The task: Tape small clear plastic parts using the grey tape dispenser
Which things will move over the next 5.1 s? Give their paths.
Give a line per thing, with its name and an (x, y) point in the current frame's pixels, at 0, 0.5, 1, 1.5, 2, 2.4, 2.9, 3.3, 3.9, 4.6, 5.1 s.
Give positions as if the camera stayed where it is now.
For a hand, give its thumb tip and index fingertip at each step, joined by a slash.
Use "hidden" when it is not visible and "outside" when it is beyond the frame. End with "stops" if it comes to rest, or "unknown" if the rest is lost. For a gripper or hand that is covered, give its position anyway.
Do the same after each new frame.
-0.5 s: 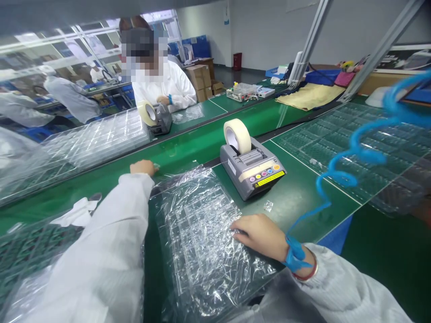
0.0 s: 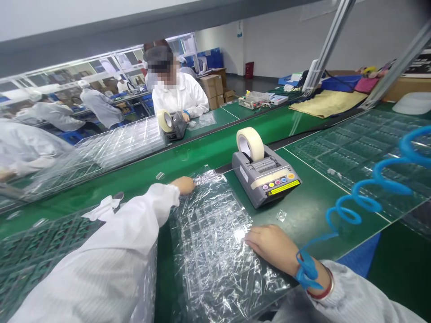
small clear plastic part: hidden (266, 231) (277, 236) (278, 238) (299, 243) (297, 249) (276, 240) (258, 234) (252, 235) (251, 243) (233, 215)
piece of clear tape: hidden hidden hidden hidden hidden (283, 197) (288, 212) (258, 229) (253, 230) (252, 240) hidden
left hand: (196, 183)/(194, 180) (203, 193)/(200, 191) (258, 251)/(266, 223) (243, 242)/(254, 225) (244, 243)/(254, 228) (240, 244)/(249, 230) (239, 240)/(248, 225) (242, 239)/(244, 223) (243, 241)/(243, 225) (243, 251)/(246, 232) (232, 208)/(229, 197)
right hand: (250, 237)/(251, 250) (260, 233)/(260, 241) (279, 244)/(280, 252) (298, 191)/(293, 175) (304, 191)/(297, 185) (288, 195)/(284, 197) (291, 205)/(292, 212) (263, 226)/(264, 237) (258, 228)/(261, 238) (258, 251)/(254, 230) (247, 224)/(248, 205)

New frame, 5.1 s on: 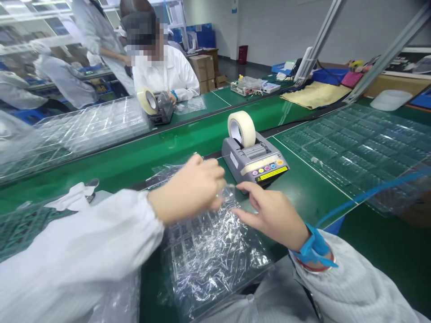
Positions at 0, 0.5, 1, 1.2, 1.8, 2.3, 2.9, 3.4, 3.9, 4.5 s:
small clear plastic part: hidden (154, 158) (134, 162) (134, 162) (134, 162) (134, 162) (134, 162) (134, 162) hidden hidden
small clear plastic part: hidden hidden hidden hidden (243, 219) (240, 228) (252, 232) (243, 226) (246, 222) (242, 223)
piece of clear tape: hidden hidden hidden hidden hidden hidden hidden (271, 184) (250, 218) (245, 221)
left hand: (221, 194)/(218, 183) (158, 159)/(152, 157) (190, 186)/(185, 186) (190, 188)/(186, 184) (234, 232)/(236, 198) (235, 240)/(238, 219) (241, 237)/(242, 215) (234, 237)/(231, 216) (241, 236)/(234, 215) (240, 235)/(231, 217)
right hand: (236, 209)/(238, 190) (227, 230)/(228, 234) (229, 225)/(226, 230) (228, 225)/(224, 230) (251, 224)/(252, 227) (281, 181)/(277, 167) (288, 180)/(285, 168) (277, 183)/(278, 188) (257, 217)/(258, 230) (249, 220)/(256, 233)

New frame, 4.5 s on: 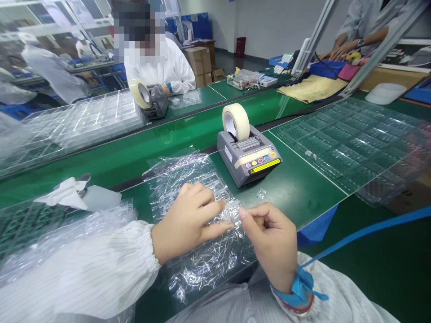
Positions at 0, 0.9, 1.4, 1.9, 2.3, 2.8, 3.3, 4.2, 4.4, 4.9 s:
small clear plastic part: (231, 213) (214, 191) (140, 151) (125, 161) (125, 161) (125, 161) (125, 161) (125, 161) hidden hidden
small clear plastic part: hidden hidden hidden hidden (223, 227) (236, 224) (221, 218) (219, 222) (217, 220) (217, 218)
piece of clear tape: hidden hidden hidden hidden hidden hidden hidden (261, 175) (263, 193) (263, 192)
left hand: (230, 225)/(223, 209) (215, 203)/(217, 186) (154, 152)/(152, 148) (184, 188)/(183, 184) (181, 184)/(186, 181) (222, 230)/(232, 207) (219, 226)/(220, 215) (217, 229)/(213, 222) (216, 228)/(213, 220) (215, 225)/(213, 218)
right hand: (240, 211)/(247, 223) (218, 199)/(219, 187) (213, 238)/(218, 241) (219, 236)/(219, 243) (231, 227)/(230, 236) (244, 226)/(244, 234) (278, 167)/(273, 156) (264, 171)/(261, 180) (263, 188)/(267, 192) (288, 170)/(283, 154)

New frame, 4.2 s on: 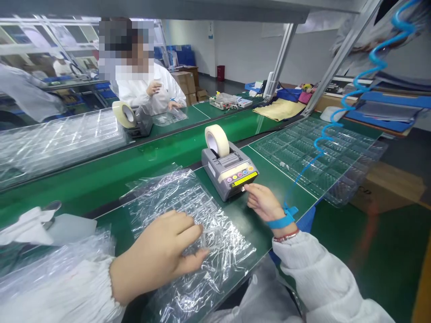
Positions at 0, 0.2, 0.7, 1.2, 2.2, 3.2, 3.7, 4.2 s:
small clear plastic part: (204, 240) (202, 238) (203, 235) (204, 239) (205, 237) (210, 235) (213, 231) (214, 234)
piece of clear tape: (242, 188) (246, 205) (247, 204) (247, 204) hidden hidden hidden hidden
piece of clear tape: hidden hidden hidden hidden (246, 206) (223, 240) (222, 238) (216, 234)
left hand: (202, 247)/(199, 240) (201, 246)/(198, 238) (201, 243)/(198, 236) (202, 246)/(199, 238) (206, 244)/(201, 237) (211, 242)/(202, 235) stops
right hand: (245, 184)/(243, 193) (246, 200)/(251, 204) (265, 182)/(260, 168) (266, 189)/(256, 173) (250, 202)/(255, 208) (226, 236)/(232, 246) (225, 234)/(231, 244) (227, 248)/(220, 227)

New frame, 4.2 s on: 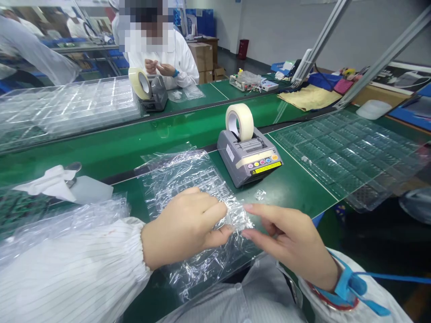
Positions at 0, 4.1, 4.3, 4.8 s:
right hand: (247, 233)/(243, 211) (208, 215)/(206, 219) (207, 215)/(203, 218) (211, 219)/(210, 215)

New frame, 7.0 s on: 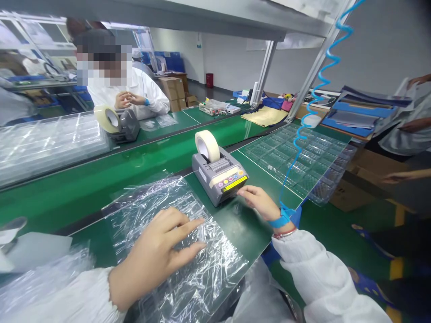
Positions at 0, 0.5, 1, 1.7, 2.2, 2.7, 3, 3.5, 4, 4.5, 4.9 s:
small clear plastic part: (203, 233) (202, 228) (202, 228) (205, 234) (188, 207) (104, 187) (93, 191) (71, 200) stops
small clear plastic part: hidden hidden hidden hidden hidden hidden hidden (207, 211) (213, 223) (207, 224) (207, 228)
piece of clear tape: (234, 195) (220, 226) (212, 228) (209, 234) hidden hidden hidden hidden hidden hidden hidden
left hand: (200, 242)/(205, 222) (199, 240)/(202, 220) (200, 240)/(202, 221) (200, 248)/(205, 226) (193, 210)/(189, 198) (129, 173)/(123, 179) (150, 185)/(143, 187) (159, 202)/(156, 201) (204, 237)/(209, 214) (196, 233)/(200, 216) (196, 237)/(200, 218)
right hand: (238, 191)/(238, 195) (224, 221)/(227, 231) (215, 227)/(220, 239) (217, 243)/(212, 224) (204, 221)/(203, 203) (210, 222)/(210, 225) (213, 219)/(211, 223) (217, 214)/(211, 220) (220, 232)/(225, 238) (245, 185)/(242, 173) (249, 185)/(246, 183)

